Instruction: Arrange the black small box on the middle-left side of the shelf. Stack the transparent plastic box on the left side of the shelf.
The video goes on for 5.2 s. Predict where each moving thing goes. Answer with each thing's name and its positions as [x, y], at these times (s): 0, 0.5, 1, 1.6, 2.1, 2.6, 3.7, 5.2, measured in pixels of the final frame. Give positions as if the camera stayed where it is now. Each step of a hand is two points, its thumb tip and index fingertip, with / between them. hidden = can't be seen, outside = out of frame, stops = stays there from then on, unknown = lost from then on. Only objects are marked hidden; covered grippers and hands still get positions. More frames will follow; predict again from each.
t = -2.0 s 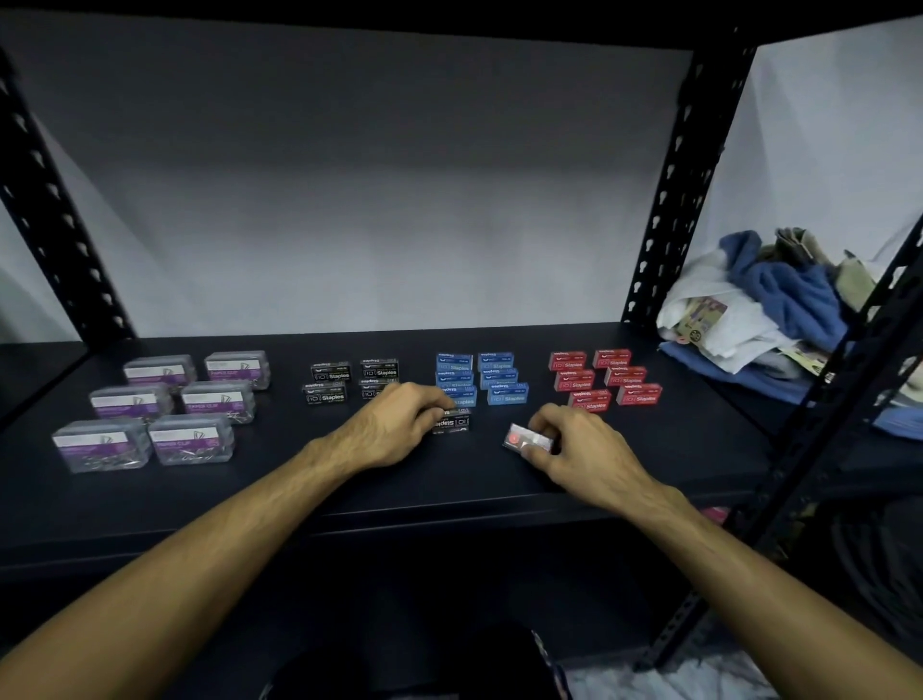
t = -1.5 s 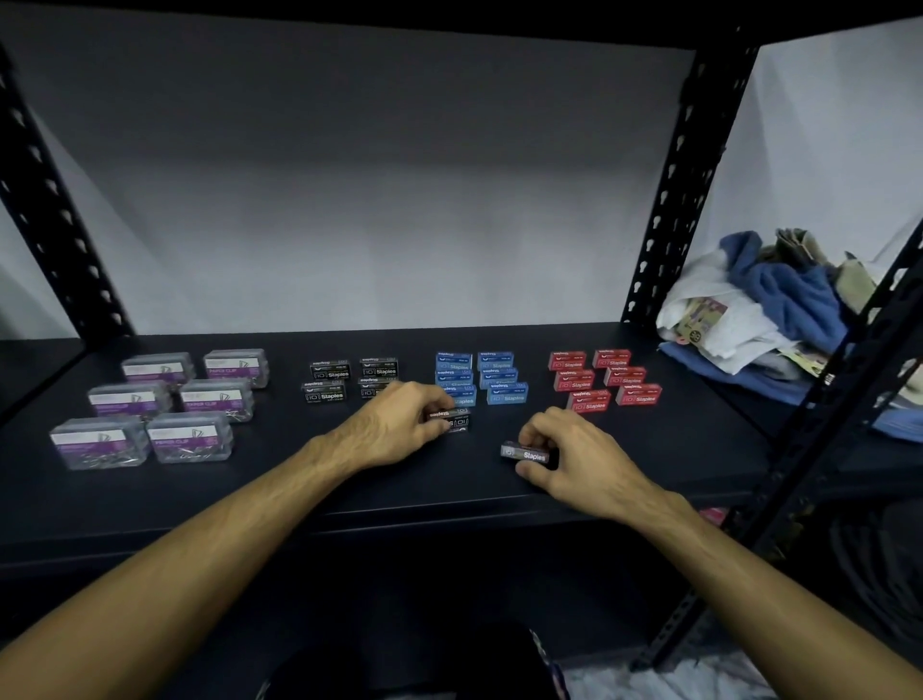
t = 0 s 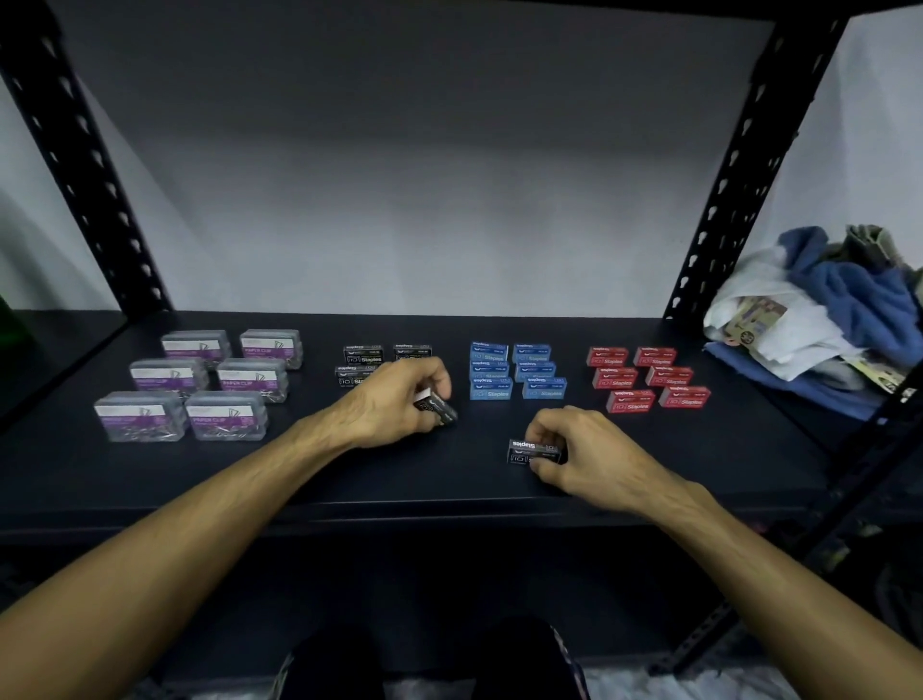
black staple box: [437, 407] [379, 411] [355, 404] stops
black staple box: [534, 452] [481, 434] [414, 402] [405, 401] stops
clear plastic box with purple label: [141, 416] [141, 416] [141, 416] [141, 416] [141, 416] [156, 416] [168, 417] [178, 409]
left hand: [433, 419]/[444, 400] [384, 417]/[397, 399] [359, 406]/[371, 390] [340, 378]/[346, 358] [141, 414]/[151, 375] [139, 417]/[153, 393] [160, 351]/[179, 355] [176, 417]/[192, 377]
right hand: [533, 462]/[531, 453] [481, 439]/[480, 435] [412, 403]/[412, 388] [388, 378]/[397, 350] [223, 397]/[228, 357] [212, 407]/[213, 378] [242, 352]/[234, 354] [235, 416]/[231, 357]

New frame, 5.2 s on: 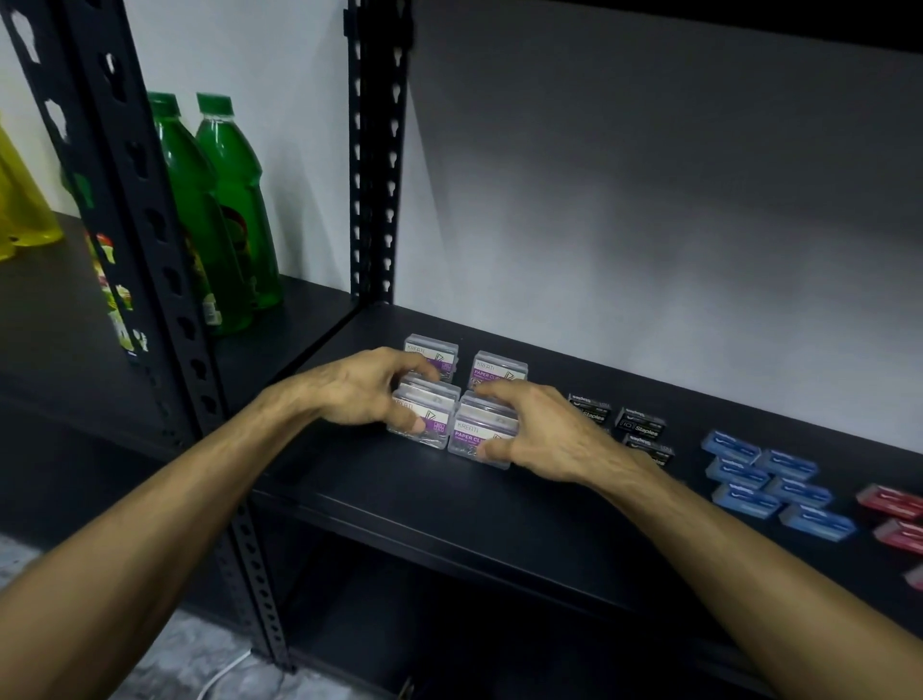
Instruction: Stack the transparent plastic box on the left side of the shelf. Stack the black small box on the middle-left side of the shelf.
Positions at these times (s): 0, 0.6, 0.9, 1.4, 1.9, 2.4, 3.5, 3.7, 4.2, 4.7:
black staple box: [582, 467] [582, 467] [582, 467] [582, 467] [582, 467] [582, 467] [587, 467] [586, 468] [596, 483] [597, 482]
clear plastic box with purple label: [431, 355] [431, 355] [436, 361] [446, 373] stops
clear plastic box with purple label: [499, 371] [499, 371] [494, 375] [494, 383] [491, 387] [492, 388] [504, 390] stops
left hand: [423, 430]/[439, 391] [440, 344]/[431, 305] [442, 339]/[445, 335] [452, 352]/[463, 363] [448, 359]/[463, 376] [446, 363]/[463, 378] [592, 473]/[601, 454] [588, 471]/[596, 460] [605, 485]/[614, 471] [609, 486]/[614, 473]
right hand: [477, 447]/[476, 380] [495, 381]/[507, 346] [500, 351]/[493, 335] [506, 364]/[485, 360] [507, 375]/[484, 369] [507, 377]/[484, 371] [653, 487]/[637, 456] [657, 482]/[636, 459] [649, 490]/[627, 464] [646, 490]/[629, 465]

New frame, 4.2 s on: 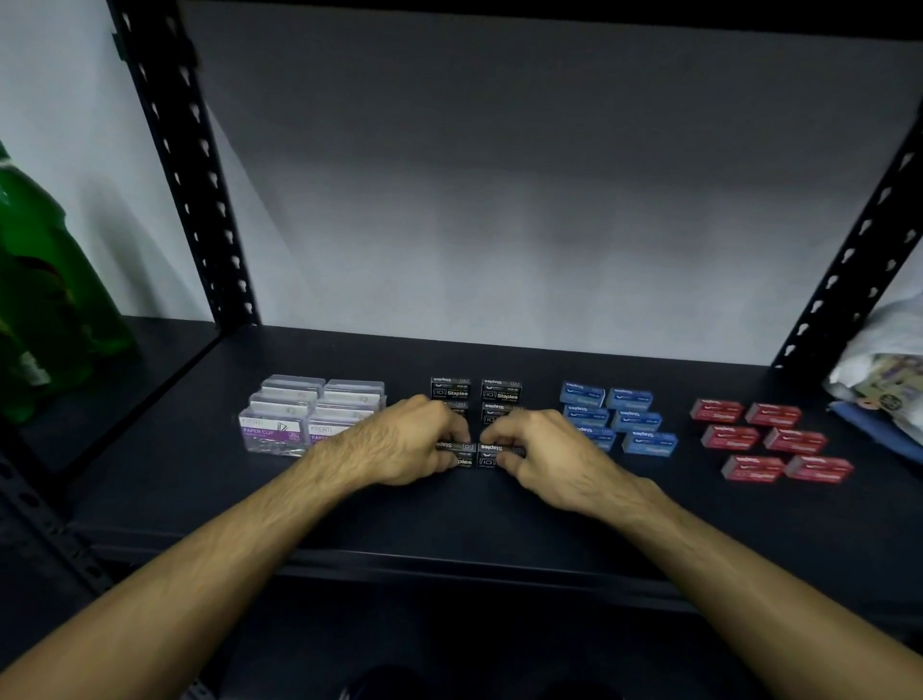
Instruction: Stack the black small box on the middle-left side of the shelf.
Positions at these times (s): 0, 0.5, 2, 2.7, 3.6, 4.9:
black staple box: [459, 410] [459, 410] [458, 443] [457, 441] [453, 444] [445, 448]
black staple box: [493, 414] [493, 414] [495, 444] stops
black staple box: [450, 388] [450, 388] [450, 388] [450, 388] [461, 389] [464, 432]
black staple box: [500, 391] [500, 391] [500, 391] [500, 391] [491, 388] [498, 432]
left hand: [458, 455]/[469, 440] [461, 455]/[469, 442] [464, 426]/[472, 433] [465, 457]/[472, 442] [462, 384]/[469, 385] [478, 441]/[474, 431]
right hand: [496, 450]/[477, 431] [493, 451]/[479, 432] [496, 422]/[478, 427] [487, 462]/[477, 444] [496, 378]/[480, 377] [478, 466]/[479, 440]

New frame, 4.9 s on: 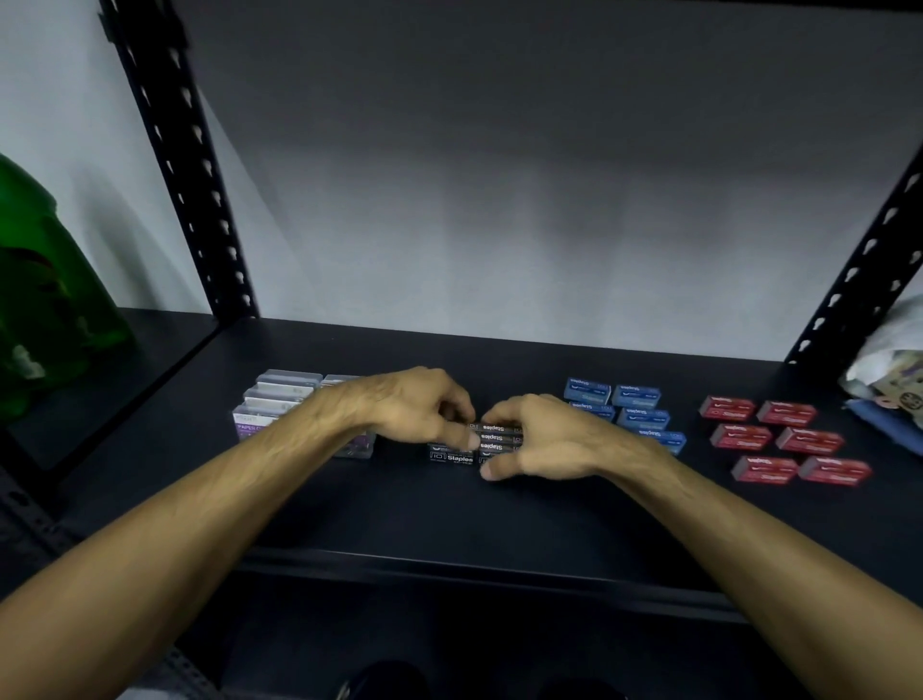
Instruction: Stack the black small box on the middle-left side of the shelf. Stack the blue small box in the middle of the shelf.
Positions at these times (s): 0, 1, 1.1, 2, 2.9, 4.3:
blue staple box: hidden hidden hidden [594, 444] [598, 460] [596, 464]
blue staple box: [668, 442] hidden hidden [655, 447] [651, 467] [647, 470]
left hand: [478, 440]/[475, 429] [498, 422]/[494, 368] [523, 404]/[520, 370] [600, 441]/[600, 439] [608, 457]/[611, 451] [605, 413]/[602, 417]
right hand: [478, 466]/[480, 439] [504, 442]/[505, 383] [539, 421]/[537, 377] [657, 444]/[637, 428] [646, 462]/[628, 439] [643, 407]/[620, 411]

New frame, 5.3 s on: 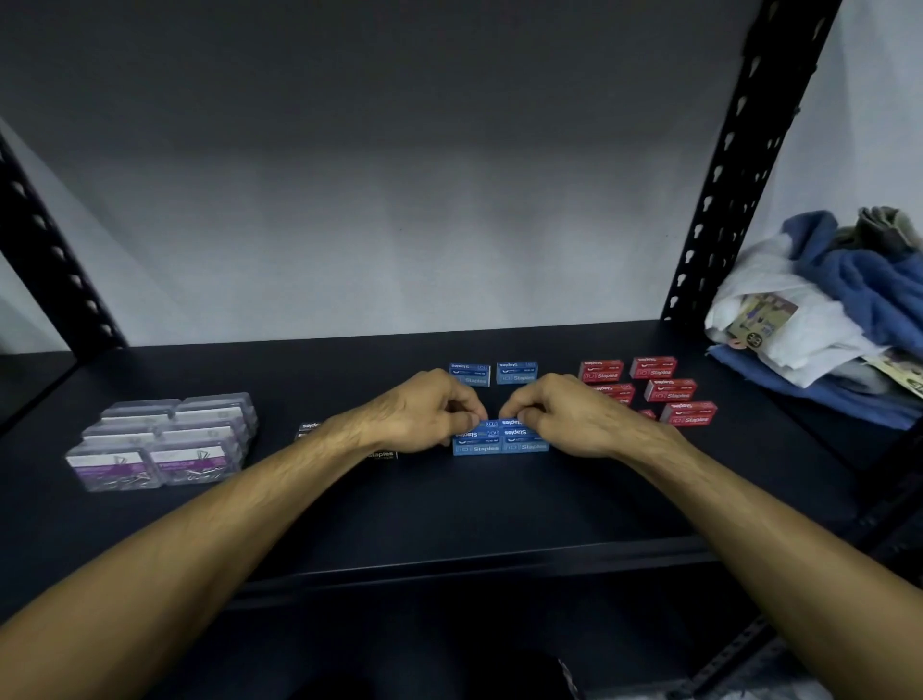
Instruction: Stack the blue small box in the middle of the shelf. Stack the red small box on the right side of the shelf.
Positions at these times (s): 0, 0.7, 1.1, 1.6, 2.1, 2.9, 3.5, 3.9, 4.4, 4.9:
blue staple box: [469, 374] [469, 374] [469, 374] [478, 373] [480, 374] [486, 415] [475, 419] stops
blue staple box: [516, 372] [516, 372] [516, 372] [510, 370] [506, 371] [512, 414] [517, 415] [516, 415] [542, 414] [542, 414]
left hand: [478, 416]/[486, 421] [485, 442]/[487, 431] [486, 396]/[481, 387] [476, 376]/[478, 372] [479, 375]/[482, 373] [480, 407]/[488, 418] [491, 450]/[492, 417] [490, 446]/[488, 418] [567, 384]/[558, 358] [645, 420]/[640, 403]
right hand: [520, 408]/[496, 417] [507, 446]/[498, 425] [503, 409]/[507, 380] [518, 353]/[502, 354] [512, 358]/[493, 365] [518, 400]/[495, 410] [511, 458]/[496, 416] [508, 449]/[496, 416] [584, 378]/[577, 348] [704, 412]/[677, 393]

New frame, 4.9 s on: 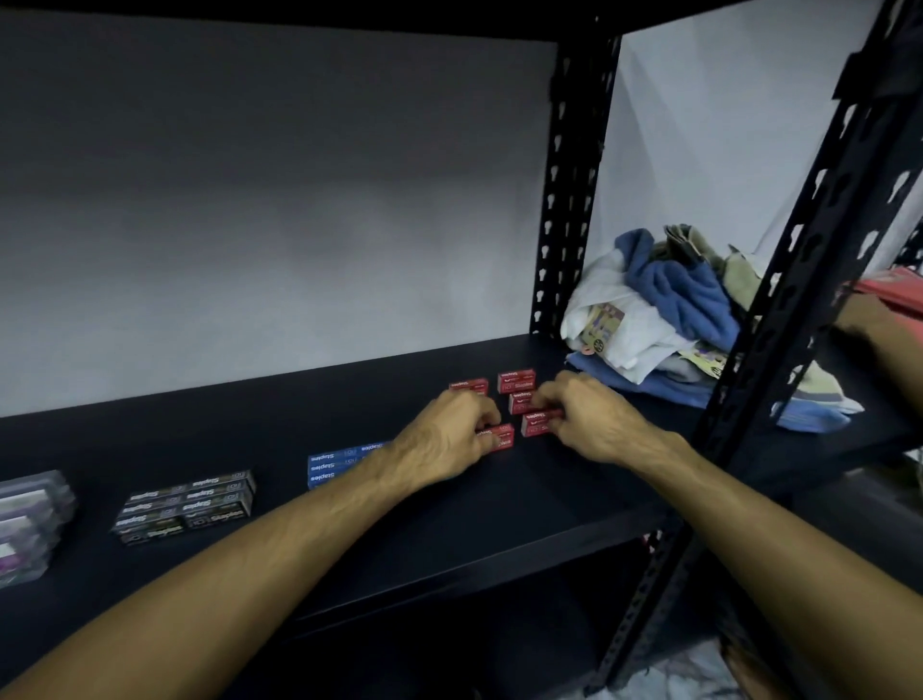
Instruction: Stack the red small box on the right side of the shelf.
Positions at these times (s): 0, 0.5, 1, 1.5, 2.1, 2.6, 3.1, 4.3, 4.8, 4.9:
red staple box: [539, 423] [530, 434] [529, 437] [531, 438] [531, 438] [531, 438] [523, 440] [520, 441] [532, 436] [532, 436]
red staple box: hidden hidden hidden [482, 414] [488, 414] [493, 428] [492, 431] [489, 433] stops
red staple box: [522, 403] [522, 403] [522, 403] [522, 402] [512, 408] [520, 422] [522, 425] stops
left hand: [502, 434]/[499, 418] [497, 441]/[500, 426] [508, 435]/[496, 413] [484, 405]/[487, 395] [490, 408]/[492, 405] [489, 418]/[495, 417] [506, 440]/[499, 428] [499, 448]/[497, 429] [477, 375]/[470, 378] [470, 375]/[465, 370]
right hand: [554, 419]/[531, 404] [537, 432]/[515, 427] [533, 435]/[511, 416] [533, 386]/[509, 385] [516, 393]/[491, 400] [528, 407]/[499, 417] [517, 433]/[499, 421] [522, 442]/[500, 431] [525, 384]/[510, 373] [526, 365]/[509, 354]

